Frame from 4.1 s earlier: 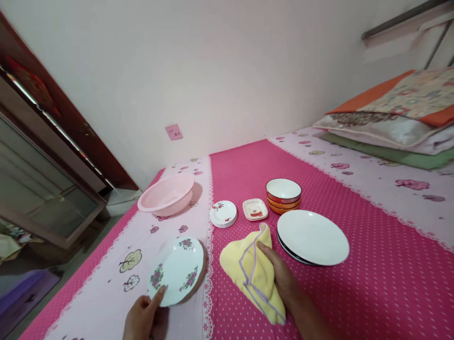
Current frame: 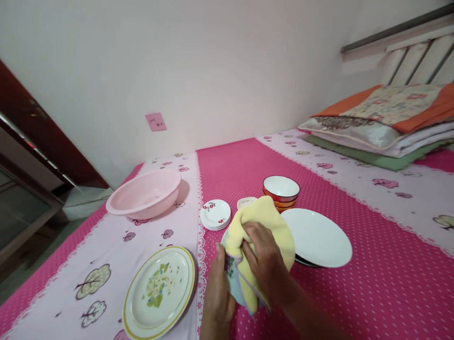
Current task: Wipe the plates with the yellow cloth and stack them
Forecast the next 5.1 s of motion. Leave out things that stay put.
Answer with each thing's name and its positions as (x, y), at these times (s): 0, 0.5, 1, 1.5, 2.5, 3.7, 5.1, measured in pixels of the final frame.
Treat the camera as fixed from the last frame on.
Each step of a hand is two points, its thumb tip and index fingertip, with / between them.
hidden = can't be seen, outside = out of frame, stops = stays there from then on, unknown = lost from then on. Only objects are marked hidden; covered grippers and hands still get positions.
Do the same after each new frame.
yellow cloth: (260, 241) (252, 258) (250, 250) (251, 270) (248, 270) (255, 263) hidden
scalloped plate with purple flowers: (238, 267) (216, 246) (233, 288) (235, 300) (216, 264) (223, 264) (208, 241)
left hand: (222, 242)/(233, 232) (188, 248)/(204, 232) (217, 240)/(229, 238) (231, 264)/(233, 254) (198, 253)/(193, 249) (205, 247)/(203, 243) (185, 252)/(189, 248)
right hand: (246, 239)/(237, 233) (238, 259)/(233, 258) (233, 256)/(219, 244) (225, 260)/(229, 229) (234, 237)/(234, 227) (241, 236)/(237, 231) unknown

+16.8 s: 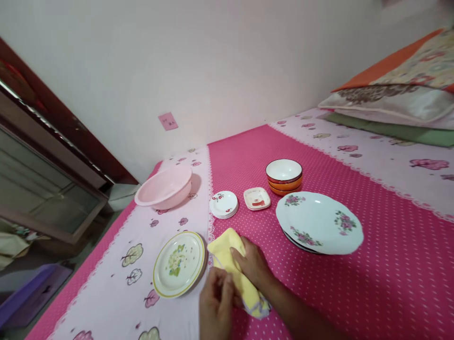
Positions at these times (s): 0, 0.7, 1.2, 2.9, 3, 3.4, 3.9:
yellow cloth: (234, 264) (233, 272) (233, 271) hidden hidden (234, 247) (241, 243)
yellow-rimmed plate with green leaves: (179, 263) (179, 264) (176, 267) (206, 231) (212, 231) (224, 223) hidden
left hand: (229, 273)/(230, 286) (165, 277)/(156, 288) (161, 281)/(150, 291) (194, 235)/(196, 226) (199, 234)/(201, 225) (210, 235)/(216, 227) (220, 237)/(226, 227)

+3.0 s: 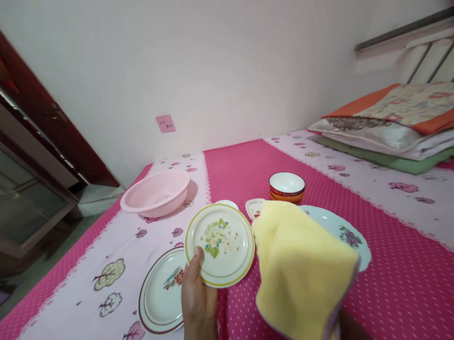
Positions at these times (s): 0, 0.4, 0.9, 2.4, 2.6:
yellow cloth: hidden (246, 264) (258, 260) (257, 266) (260, 260)
yellow-rimmed plate with green leaves: (220, 245) (232, 236) hidden (233, 239) (225, 248)
left hand: (203, 248)/(203, 237) (214, 250)/(219, 240) (232, 253)/(237, 241) (215, 252)/(223, 236) (221, 250)/(229, 237)

